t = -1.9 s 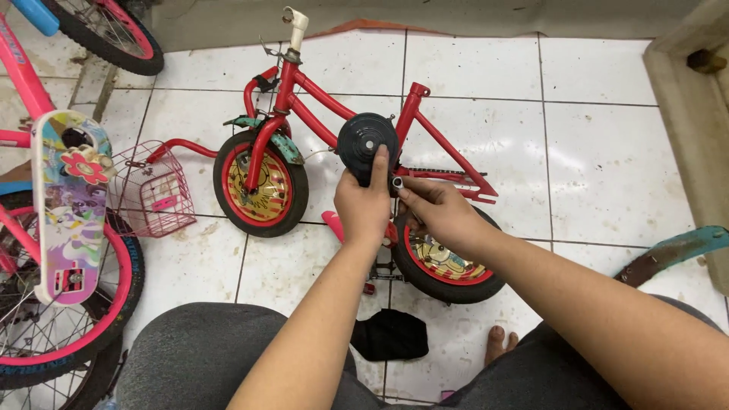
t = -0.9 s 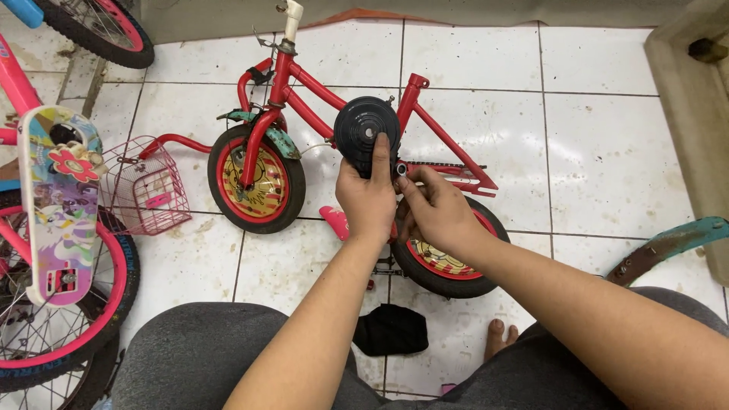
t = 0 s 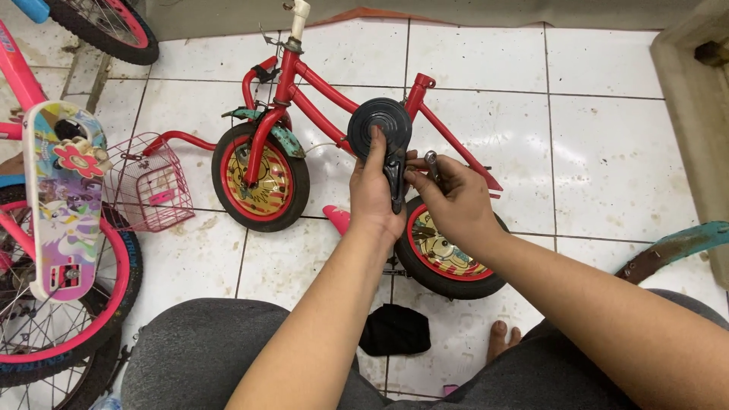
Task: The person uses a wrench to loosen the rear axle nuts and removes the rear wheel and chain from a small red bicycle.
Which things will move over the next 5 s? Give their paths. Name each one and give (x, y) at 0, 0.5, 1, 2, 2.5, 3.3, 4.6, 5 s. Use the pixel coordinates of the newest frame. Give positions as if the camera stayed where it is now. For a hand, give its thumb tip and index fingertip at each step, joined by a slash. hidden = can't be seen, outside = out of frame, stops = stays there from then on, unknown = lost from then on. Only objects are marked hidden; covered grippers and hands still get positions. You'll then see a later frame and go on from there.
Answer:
black round band brake: (382, 134) (376, 131) (371, 141) (371, 137) (377, 141) (383, 139) (391, 167) (393, 164)
silver socket wrench: (432, 164) (429, 166) (404, 190) (434, 170) (432, 180) (428, 197) (431, 181) (434, 173)
left hand: (371, 130)/(384, 145) (370, 126)/(381, 142) (402, 120)/(364, 104) (357, 146)/(365, 70) (383, 157)/(367, 94) (380, 139)/(392, 101) (385, 121)/(384, 136) (384, 118)/(382, 132)
right hand: (410, 175)/(410, 166) (406, 177)/(408, 175) (413, 188)/(407, 175) (406, 200)/(421, 156) (417, 192)/(405, 178) (411, 191)/(410, 174) (415, 201)/(416, 183) (413, 199)/(420, 182)

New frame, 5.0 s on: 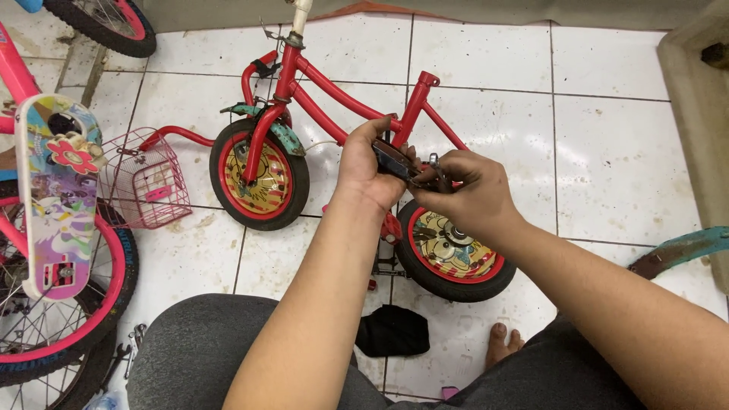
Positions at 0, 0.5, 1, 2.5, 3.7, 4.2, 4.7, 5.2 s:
black round band brake: (395, 159) (409, 141) (483, 147) (577, 261) (602, 262) stops
silver socket wrench: (437, 169) (465, 150) (518, 161) (577, 280) hidden hidden (524, 227) hidden
small rear wheel with sprocket: (457, 245) (457, 245) (457, 245) (459, 253) (474, 260) (489, 242) (486, 228) (483, 225)
left hand: (387, 112)/(385, 127) (387, 110)/(407, 90) (458, 147)/(442, 135) (455, 256)/(442, 230) (458, 256)/(449, 235) (464, 260)/(452, 224) (434, 247)/(438, 219) (441, 242)/(437, 214)
right hand: (415, 195)/(423, 178) (431, 158)/(438, 144) (496, 161)/(505, 169) (567, 269)/(566, 277) (506, 245)/(506, 254) (513, 224)/(514, 237) (509, 215)/(501, 229) (456, 251)/(476, 236)

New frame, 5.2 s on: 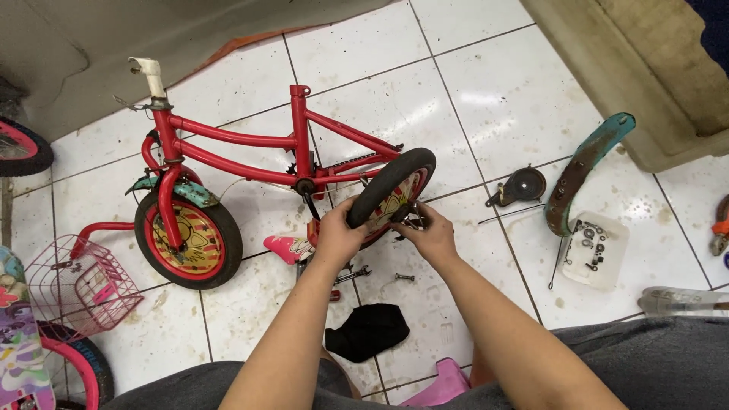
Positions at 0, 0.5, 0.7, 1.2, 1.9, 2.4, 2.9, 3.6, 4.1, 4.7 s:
silver socket wrench: hidden hidden hidden hidden (439, 203) (440, 211) (431, 214) (426, 208) (436, 217) (440, 226)
right hand: (393, 227)/(410, 206) (398, 228)/(401, 208) (409, 212)/(420, 195) (437, 185)/(427, 197) (444, 182)/(427, 195) (418, 203)/(422, 211) (401, 218)/(413, 214) (420, 212)/(425, 205) (443, 188)/(417, 206) (439, 186)/(425, 205)

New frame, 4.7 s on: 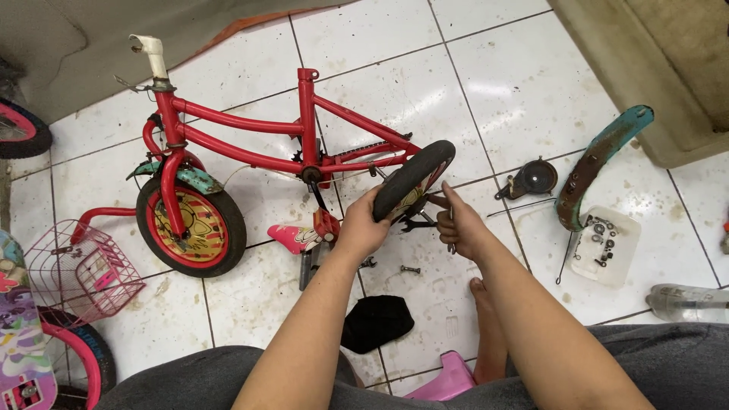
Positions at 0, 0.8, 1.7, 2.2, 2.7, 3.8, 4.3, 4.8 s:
silver socket wrench: (451, 219) (432, 187) hidden hidden hidden (407, 147) (392, 153) (396, 164)
small rear wheel with sprocket: (415, 182) (416, 206) (508, 91) (521, 107) (519, 99) stops
left hand: (389, 217)/(382, 187) (396, 229)/(403, 199) (358, 192)/(338, 178) (367, 191)/(348, 175) (379, 198)/(366, 181) (358, 235)/(339, 203) (343, 237)/(344, 219) (349, 248)/(351, 225)
right hand: (451, 178)/(436, 197) (430, 231)/(433, 191) (545, 110)/(556, 121) (547, 120)/(535, 138) (519, 138)/(518, 161) (410, 156)/(410, 153) (394, 158)/(392, 154) (405, 166)/(403, 163)

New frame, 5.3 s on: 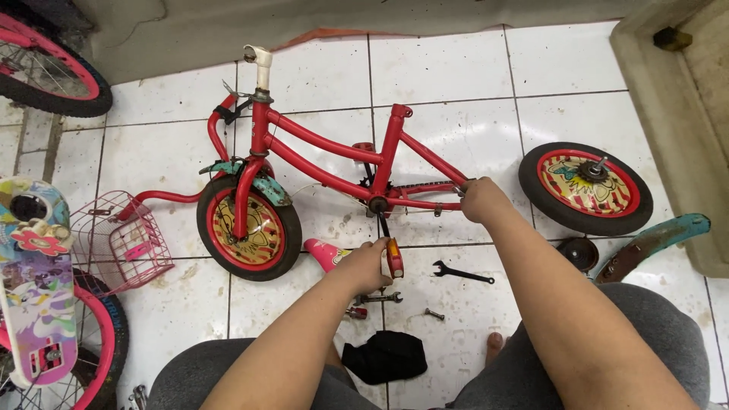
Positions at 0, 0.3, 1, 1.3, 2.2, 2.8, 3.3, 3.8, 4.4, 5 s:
silver socket wrench: (460, 191) (451, 201) (439, 226) (450, 230) (454, 210) (457, 196) (397, 229) (422, 218) (443, 209) (449, 211)
small red bicycle: (328, 163) (326, 162) (325, 156) (325, 156) (325, 156) (331, 158) (332, 153) (336, 152) (348, 151) (353, 153)
pink bicycle saddle: (327, 254) (327, 254) (327, 254) (327, 254) (327, 254) (327, 254) (327, 254) (327, 254) (327, 254) (348, 268)
left hand: (391, 283)/(387, 242) (368, 301)/(364, 262) (361, 313)/(365, 268) (363, 303)/(364, 271) (364, 298)/(365, 269) (363, 300)/(366, 268) (354, 309)/(356, 271) (324, 314)/(331, 275) (311, 291)/(306, 259) (310, 268)/(289, 228)
right hand: (465, 200)/(464, 191) (455, 206)/(454, 199) (448, 239)/(448, 228) (464, 238)/(461, 232) (473, 215)/(472, 214) (452, 204)/(469, 207) (393, 246)/(403, 239) (420, 221)/(424, 219) (443, 217)/(449, 212) (449, 221)/(454, 217)

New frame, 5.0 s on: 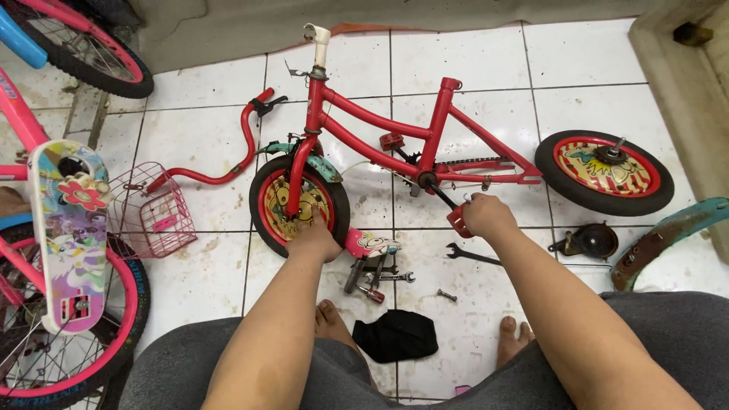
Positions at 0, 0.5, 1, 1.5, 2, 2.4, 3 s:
silver socket wrench: (468, 198) (478, 203) (461, 191) (467, 178) (393, 199) (362, 215) (379, 212)
small red bicycle: (376, 139) (382, 145) (374, 137) (376, 126) (389, 124) (391, 120) (398, 120)
left hand: (331, 246)/(311, 208) (361, 251)/(338, 213) (373, 249)/(340, 214) (378, 251)/(347, 209) (359, 245)/(346, 225) (334, 262)/(332, 240) (327, 262)/(320, 232)
right hand: (468, 206)/(472, 205) (481, 214)/(485, 210) (464, 199)/(468, 195) (472, 189)/(474, 183) (390, 202)/(404, 196) (346, 220)/(371, 212) (365, 216)/(379, 208)

